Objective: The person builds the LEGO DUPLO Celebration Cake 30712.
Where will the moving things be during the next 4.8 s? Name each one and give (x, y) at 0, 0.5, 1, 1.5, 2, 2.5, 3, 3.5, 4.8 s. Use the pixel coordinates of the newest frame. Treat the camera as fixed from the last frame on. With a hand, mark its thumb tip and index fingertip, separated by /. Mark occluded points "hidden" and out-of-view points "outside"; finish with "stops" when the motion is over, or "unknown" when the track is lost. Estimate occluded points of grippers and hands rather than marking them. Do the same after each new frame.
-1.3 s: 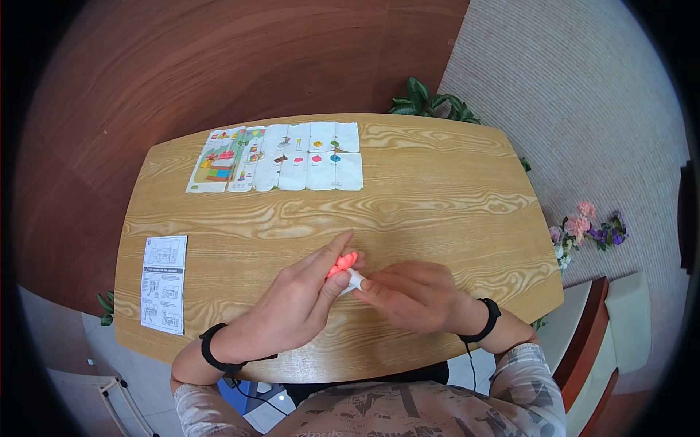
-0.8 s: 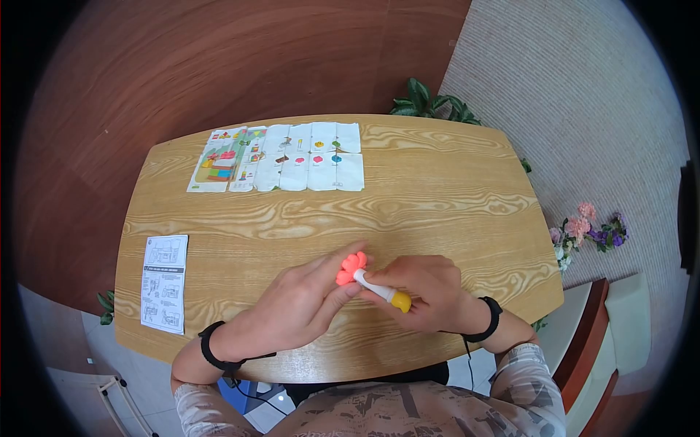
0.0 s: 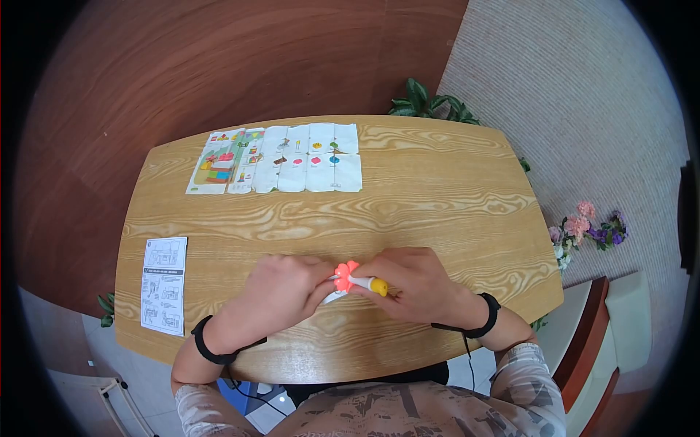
left hand: (335, 288)/(329, 279) (343, 306)/(333, 284) (347, 295)/(335, 272) (355, 296)/(343, 269) (350, 298)/(334, 277) (347, 296)/(332, 277) stops

